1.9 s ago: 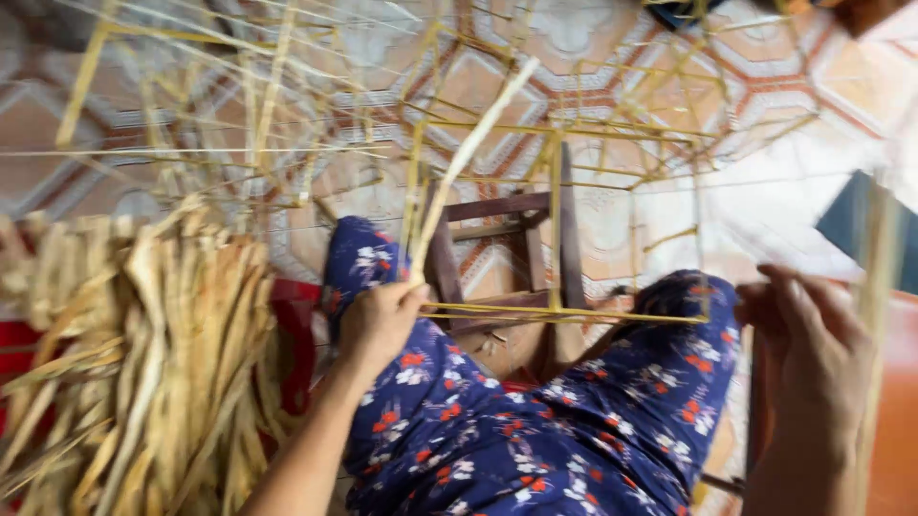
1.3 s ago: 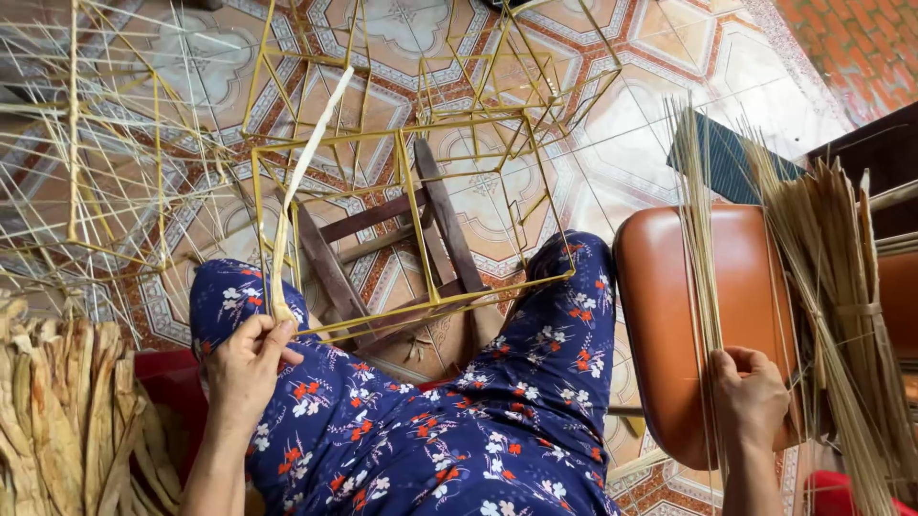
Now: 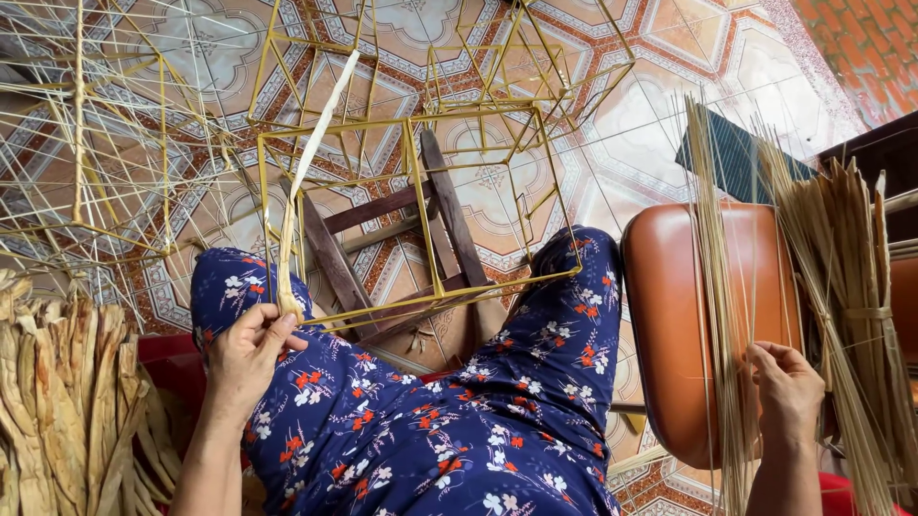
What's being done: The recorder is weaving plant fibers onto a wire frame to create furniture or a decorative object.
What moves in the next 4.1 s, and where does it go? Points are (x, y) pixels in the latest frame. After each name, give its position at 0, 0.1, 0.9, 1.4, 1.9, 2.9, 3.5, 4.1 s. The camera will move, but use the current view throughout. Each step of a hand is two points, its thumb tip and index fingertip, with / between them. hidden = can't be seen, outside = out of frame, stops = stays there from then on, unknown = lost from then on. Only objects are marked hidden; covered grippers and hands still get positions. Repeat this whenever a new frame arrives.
flat dried fiber strip: (298, 182) (298, 182) (298, 182) (296, 182) (294, 181) (287, 179) (287, 179) (263, 182)
thin pale stick: hidden hidden (774, 304) (778, 296) (833, 268) (669, 361) (241, 242) (190, 303)
left hand: (291, 316)/(298, 318) (291, 316)/(298, 319) (290, 316)/(296, 319) (288, 318)/(294, 320) (287, 316)/(294, 320) (652, 385)/(639, 343) (313, 264)/(332, 248) (239, 316)/(233, 293)
right hand: (754, 348)/(756, 346) (755, 349)/(760, 347) (768, 354)/(772, 352) (776, 348)/(779, 350) (782, 349)/(774, 348) (726, 376)/(718, 364) (746, 327)/(758, 311) (426, 145)/(409, 157)

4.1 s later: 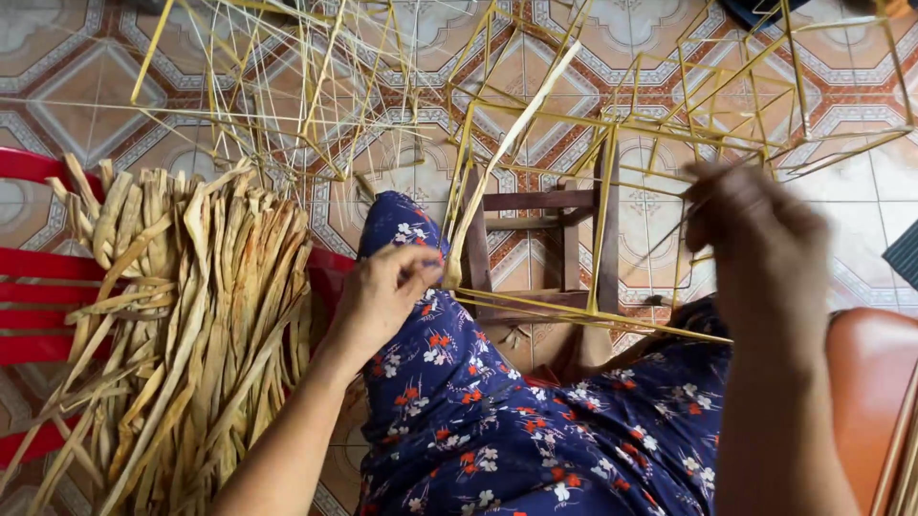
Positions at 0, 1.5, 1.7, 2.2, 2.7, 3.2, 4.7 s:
flat dried fiber strip: (496, 158) (482, 142) (486, 146) (480, 151) (479, 231) (487, 307) (550, 210)
thin pale stick: (409, 244) (467, 231) (468, 230) (475, 226) (463, 229) (454, 228) (471, 219)
left hand: (442, 271)/(441, 248) (453, 258)/(447, 244) (452, 257)/(448, 211) (453, 264)/(461, 211) (450, 276)/(460, 280) (460, 291)/(463, 275) (482, 282)/(479, 262)
right hand: (721, 186)/(688, 190) (493, 208)/(487, 201) (492, 303)/(482, 305) (443, 273)/(452, 233) (475, 288)/(480, 281) (513, 313)/(508, 331) (704, 93)/(650, 103)

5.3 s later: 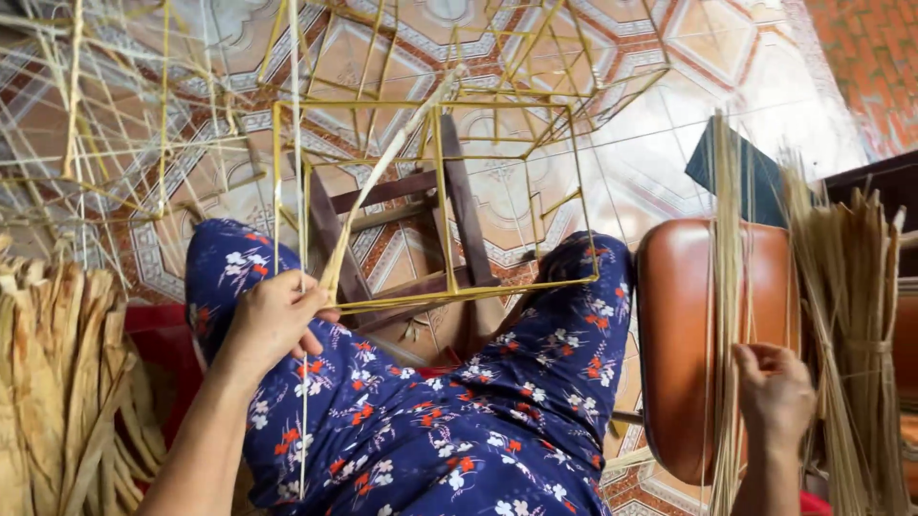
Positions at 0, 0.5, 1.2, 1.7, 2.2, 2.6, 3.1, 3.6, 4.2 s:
flat dried fiber strip: (373, 178) (368, 169) (359, 177) (354, 172) (342, 172) (325, 159) (327, 161) (340, 214) (378, 292)
thin pale stick: (300, 229) (291, 221) (294, 231) (297, 238) (292, 243) (291, 241) (280, 236) (289, 229) (296, 230)
thin pale stick: hidden hidden (692, 281) (516, 243) (340, 205) (321, 223) (313, 219) (333, 218) (322, 224)
left hand: (325, 293)/(325, 300) (317, 289)/(319, 296) (318, 290)/(320, 294) (315, 283)/(316, 286) (307, 280)/(312, 278) (305, 277)/(310, 276) (302, 278)/(302, 277) (307, 281)/(329, 278) (318, 279)/(323, 296)
right hand: (742, 345)/(753, 353) (712, 335)/(722, 342) (695, 279)/(690, 272) (581, 105)/(581, 114) (346, 186)/(352, 194) (323, 211)/(329, 218) (354, 258)/(354, 270) (332, 294)/(315, 251) (369, 301)/(370, 295)

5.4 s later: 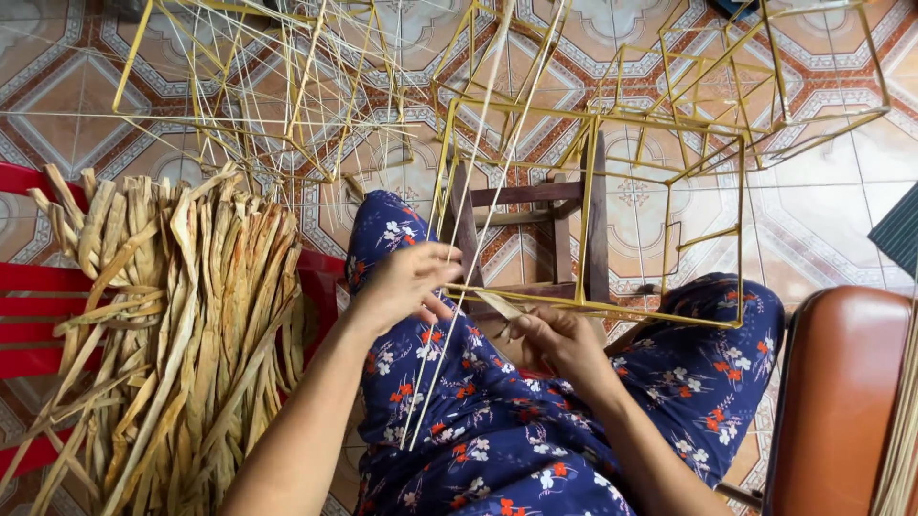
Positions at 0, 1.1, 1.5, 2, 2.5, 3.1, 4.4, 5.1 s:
flat dried fiber strip: (502, 305) (517, 212) (507, 220) (505, 223) (512, 226) (503, 215) (507, 216) (501, 283)
thin pale stick: hidden hidden hidden outside (780, 296) (549, 168) (499, 226) (499, 232)
left hand: (456, 269)/(461, 263) (484, 276)/(482, 284) (482, 276)/(479, 285) (483, 274)/(479, 282) (489, 273)/(486, 279) (480, 272)/(481, 272) (478, 266)/(476, 262) (490, 266)/(489, 281)
right hand: (524, 317)/(515, 334) (911, 448)/outside (916, 466)/outside outside unknown

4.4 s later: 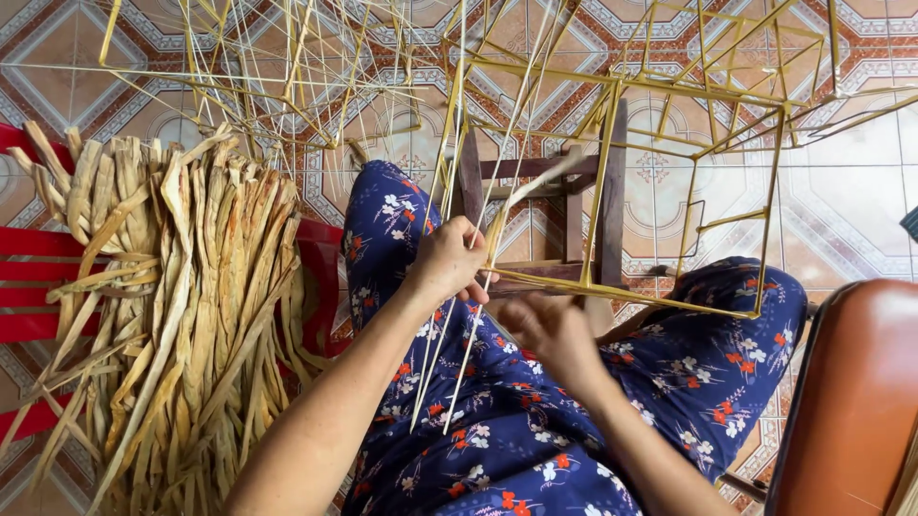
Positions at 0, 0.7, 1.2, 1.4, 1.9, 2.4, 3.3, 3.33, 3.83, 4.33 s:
yellow rectangular wire frame: (608, 189) (609, 192) (614, 188) (606, 186) (602, 192) (601, 198) (595, 191) (595, 191) (584, 192) (600, 190)
flat dried fiber strip: (514, 198) (506, 268) (552, 307) (533, 213) (515, 292) (576, 280) (545, 227) (544, 227) (532, 230) (539, 230)
thin pale stick: (449, 208) (450, 205) (455, 199) (452, 195) (445, 200) (453, 203) (461, 185) (460, 184) (449, 182) (451, 200)
left hand: (482, 249)/(480, 245) (494, 250)/(494, 265) (499, 271)/(497, 268) (504, 261)/(491, 264) (486, 257)/(488, 267) (495, 254)/(494, 243) (514, 270)/(507, 274) (514, 269)/(507, 274) (504, 265)/(498, 268) (511, 264)/(512, 266)
right hand: (521, 295)/(519, 288) (501, 266)/(498, 261) (557, 256)/(528, 266) (569, 277)/(534, 278) (526, 300)/(517, 303) (585, 282)/(562, 287) outside outside outside outside

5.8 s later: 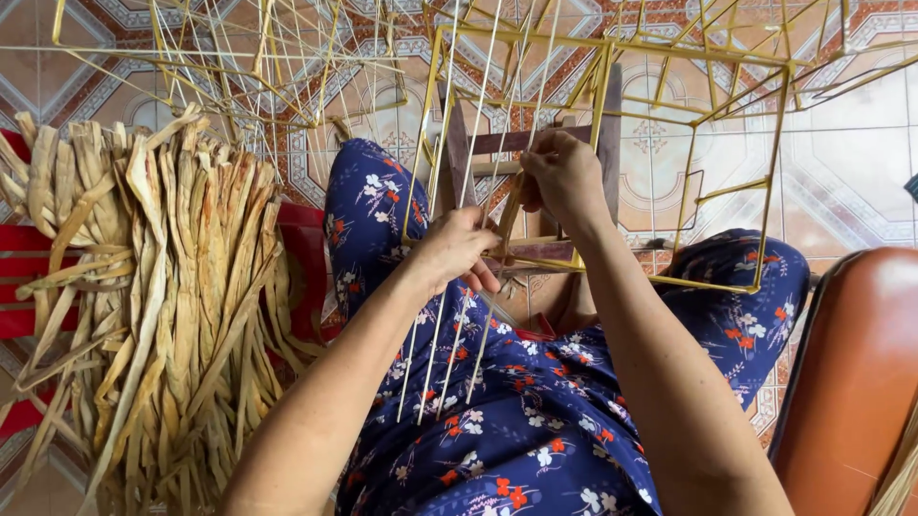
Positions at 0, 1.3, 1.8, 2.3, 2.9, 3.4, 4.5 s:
yellow rectangular wire frame: (600, 158) (593, 161) (593, 159) (594, 161) (591, 166) (591, 171) (581, 167)
flat dried fiber strip: (511, 209) (520, 274) (542, 189) (530, 275) (560, 208) (544, 213) (543, 208)
thin pale stick: (435, 193) (438, 179) (439, 180) (441, 180) (440, 180) (445, 188) (443, 168)
thin pale stick: (463, 193) (470, 182) (468, 183) (468, 182) (484, 184) (489, 192) (488, 183)
thin pale stick: (488, 201) (509, 185) (506, 186) (506, 185) (499, 186) (497, 198) (496, 185)
thin pale stick: (521, 186) (511, 208) (510, 209) (515, 201) (524, 197) (526, 203) (521, 194)
left hand: (492, 236)/(494, 231) (504, 234)/(506, 244) (516, 243)/(508, 246) (502, 240)/(508, 244) (525, 261)/(525, 255) (528, 254)/(523, 264) (526, 249)/(519, 259)
right hand: (525, 151)/(529, 159) (539, 278)/(532, 287) (567, 282)/(550, 272) (547, 289)/(537, 295) (651, 242)/(622, 222) (893, 458)/(910, 477) outside

